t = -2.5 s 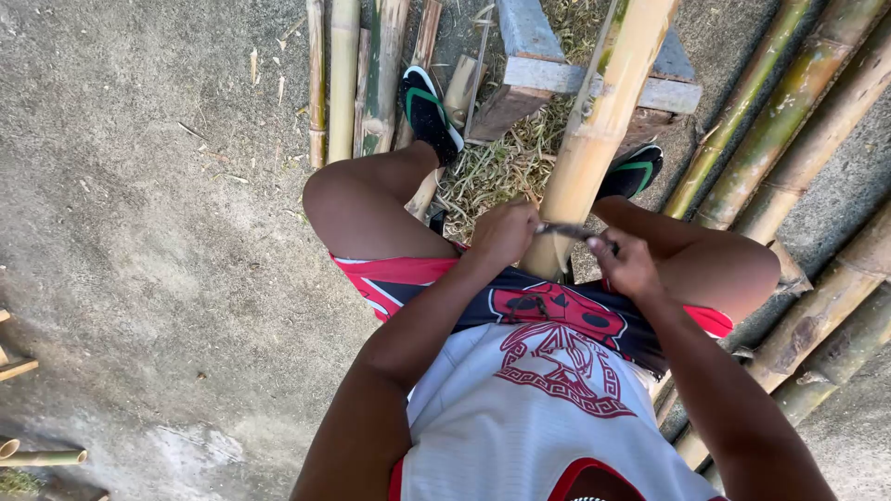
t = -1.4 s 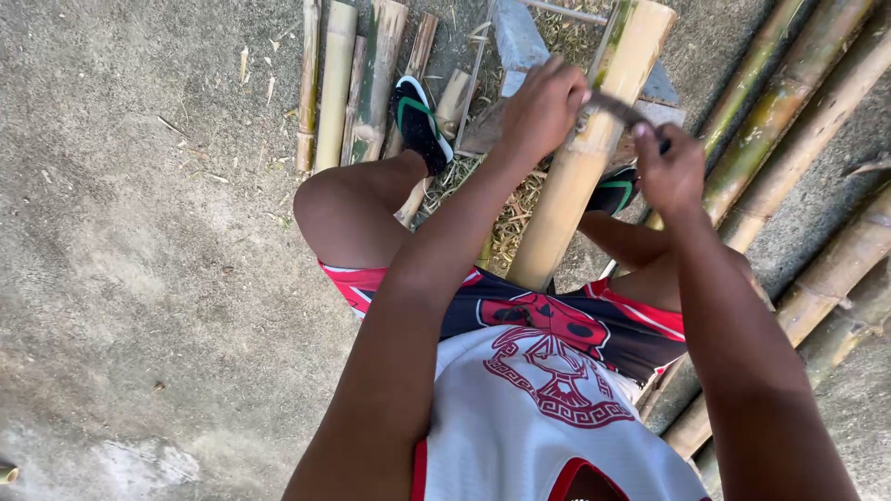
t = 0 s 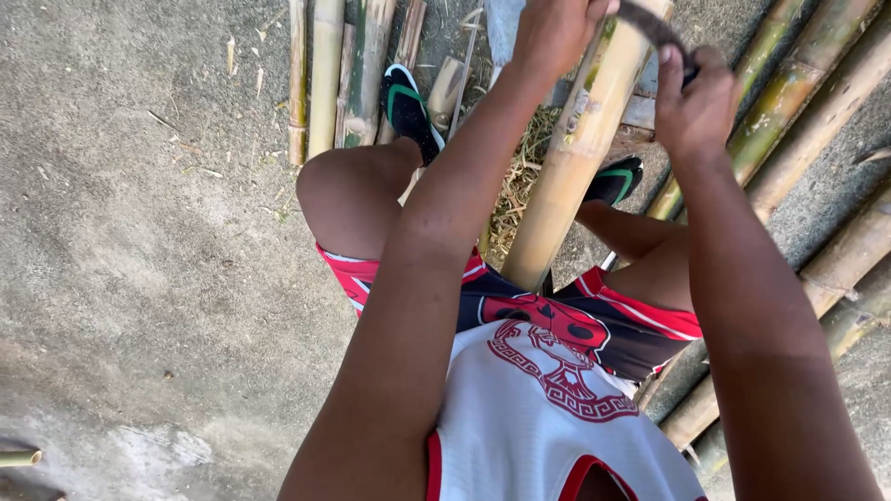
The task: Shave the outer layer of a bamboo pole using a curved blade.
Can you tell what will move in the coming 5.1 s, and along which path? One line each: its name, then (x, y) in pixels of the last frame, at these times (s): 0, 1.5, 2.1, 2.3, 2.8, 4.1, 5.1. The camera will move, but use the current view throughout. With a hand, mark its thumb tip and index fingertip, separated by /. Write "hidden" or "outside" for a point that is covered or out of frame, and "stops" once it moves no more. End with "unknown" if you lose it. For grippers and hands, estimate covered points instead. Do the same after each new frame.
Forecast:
curved blade with dark handle: (651, 28) (618, 139) (616, 126) (603, 153) (600, 155) (597, 145) (600, 159)
left hand: outside/(595, 3) (591, 116)/(579, 119) (573, 99)/(569, 108) (576, 119)/(567, 124) (556, 121)/(558, 120) (569, 115)/(565, 113) (583, 140)/(572, 141)
right hand: (672, 48)/(674, 74) (634, 162)/(644, 175) (632, 145)/(641, 157) (621, 175)/(630, 186) (617, 178)/(618, 196) (614, 162)/(626, 166) (608, 184)/(615, 201)

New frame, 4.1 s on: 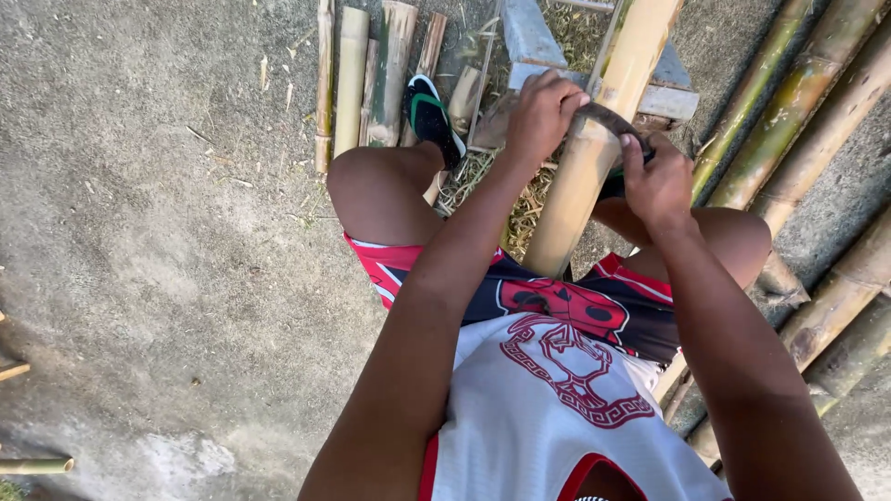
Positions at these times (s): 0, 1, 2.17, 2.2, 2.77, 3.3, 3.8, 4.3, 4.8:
curved blade with dark handle: (611, 121) (615, 136) (676, 118) (689, 106) outside outside outside outside (655, 43)
left hand: (583, 94)/(579, 93) (598, 118)/(586, 120) (577, 170)/(549, 143) (584, 173)/(552, 141) (616, 185)/(570, 157) outside outside outside (622, 23)/(604, 32)
right hand: (628, 135)/(640, 140) (623, 158)/(631, 177) (674, 163)/(674, 182) (682, 154)/(687, 169) (789, 10)/outside (677, 3)/(690, 32) outside/(695, 11) outside/(676, 32) (664, 59)/(676, 85)

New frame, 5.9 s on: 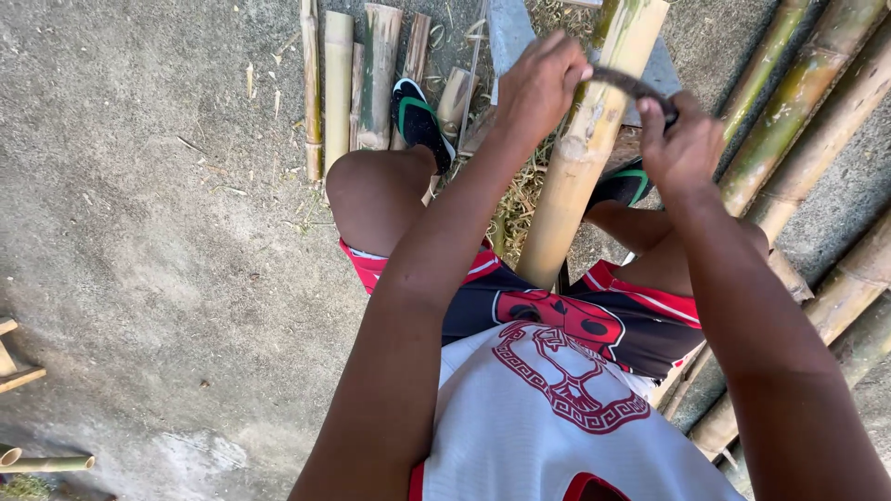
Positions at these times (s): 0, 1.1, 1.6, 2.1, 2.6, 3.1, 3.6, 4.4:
curved blade with dark handle: (626, 84) (609, 142) (600, 144) (601, 138) (595, 134) outside (607, 134) (640, 15)
left hand: (586, 65)/(574, 74) (557, 119)/(561, 120) (559, 117)/(561, 121) (570, 100)/(566, 106) (561, 102)/(559, 109) outside (560, 109)/(558, 118) unknown
right hand: (647, 98)/(661, 121) (623, 163)/(623, 189) (616, 165)/(612, 183) (614, 163)/(606, 188) (611, 154)/(606, 174) (667, 14)/(686, 37) (624, 141)/(641, 152) (661, 41)/(678, 59)

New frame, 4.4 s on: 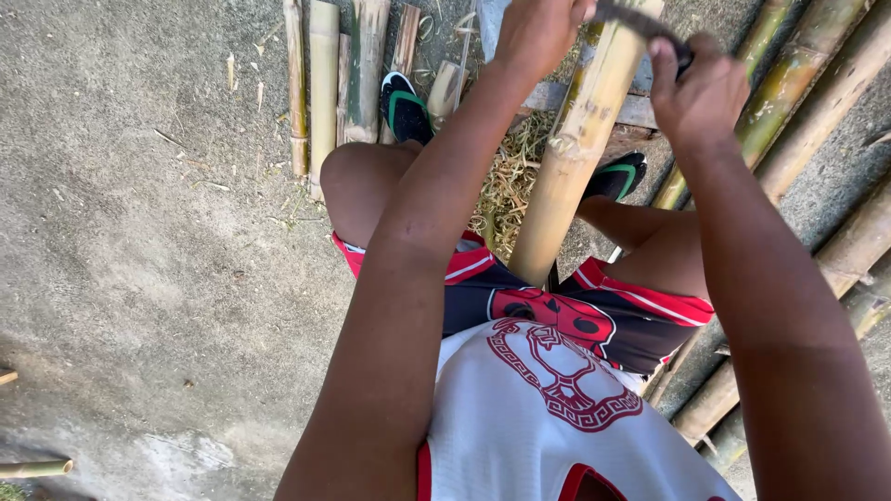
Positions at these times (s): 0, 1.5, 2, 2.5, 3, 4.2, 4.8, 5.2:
curved blade with dark handle: (640, 24) (647, 6) (647, 9) (633, 37) (626, 35) (615, 47) (616, 8) (614, 38)
right hand: (661, 50)/(677, 68) (697, 35)/(692, 31) (695, 47)/(687, 33) (674, 65)/(670, 53) (689, 61)/(683, 55) (688, 44)/(690, 48) (685, 7)/(689, 8) (687, 36)/(691, 32)

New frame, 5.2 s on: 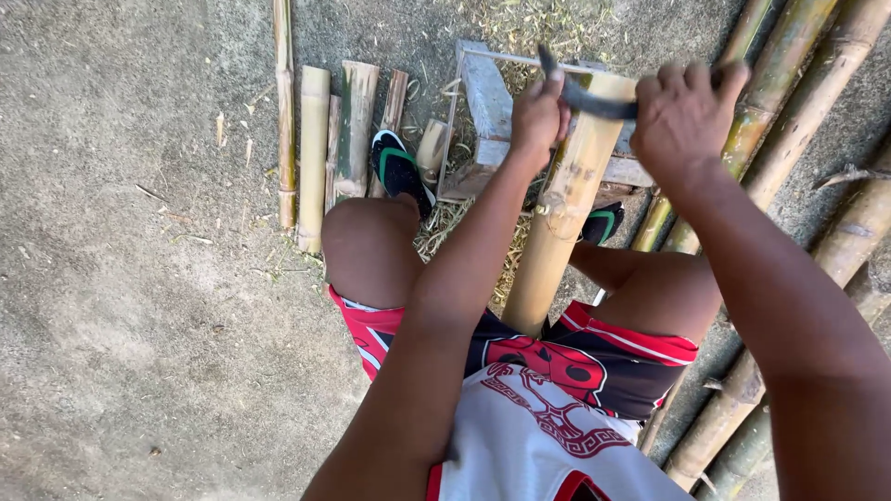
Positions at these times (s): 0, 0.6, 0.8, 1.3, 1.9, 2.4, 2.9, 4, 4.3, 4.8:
curved blade with dark handle: (590, 104) (606, 68) (597, 104) (623, 56) (626, 120) (636, 90) (596, 184) (748, 6) (639, 70) (616, 83)
left hand: (558, 68)/(570, 98) (574, 26)/(582, 57) (580, 61)/(583, 92) (596, 13)/(591, 45) (597, 94)/(574, 99) (616, 83)/(588, 84) (566, 182)/(554, 183) (596, 254)/(541, 226) (590, 259)/(536, 230) (584, 68)/(566, 70)
right hand: (656, 103)/(659, 100) (665, 93)/(656, 95) (650, 127)/(646, 125) (665, 93)/(663, 80) (642, 131)/(641, 148) (650, 102)/(649, 125) (617, 195)/(613, 212) (774, 24)/(743, 63) (680, 89)/(667, 120) (636, 91)/(644, 115)

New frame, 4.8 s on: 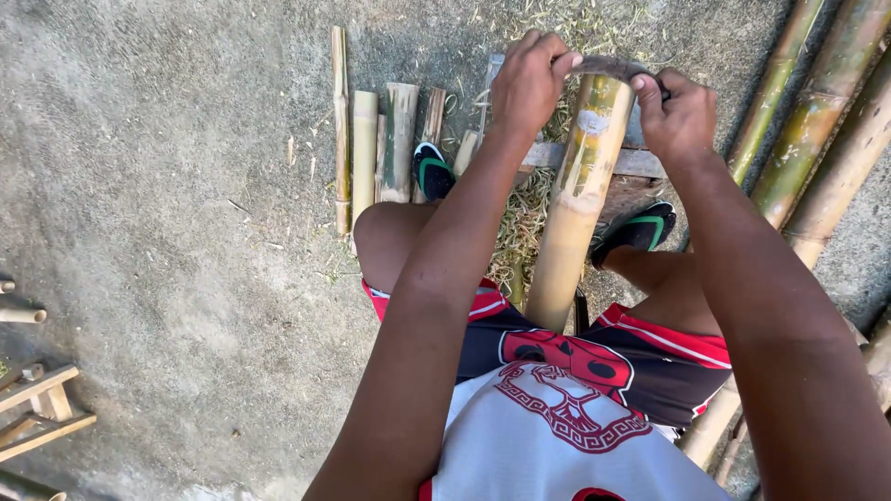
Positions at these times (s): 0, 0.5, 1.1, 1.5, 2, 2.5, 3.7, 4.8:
curved blade with dark handle: (614, 68) (602, 158) (619, 84) (615, 99) (600, 160) (622, 77) (624, 96) (602, 175)
left hand: (578, 57)/(562, 60) (566, 153)/(549, 157) (579, 76)/(570, 77) (573, 90)/(569, 86) (556, 156)/(554, 158) (585, 66)/(572, 62) (587, 85)/(575, 85) (563, 168)/(557, 165)
right hand: (635, 74)/(650, 99) (622, 169)/(632, 183) (644, 93)/(646, 117) (643, 104)/(645, 126) (628, 169)/(630, 182) (638, 88)/(650, 112) (646, 107)/(665, 126) (623, 184)/(627, 191)

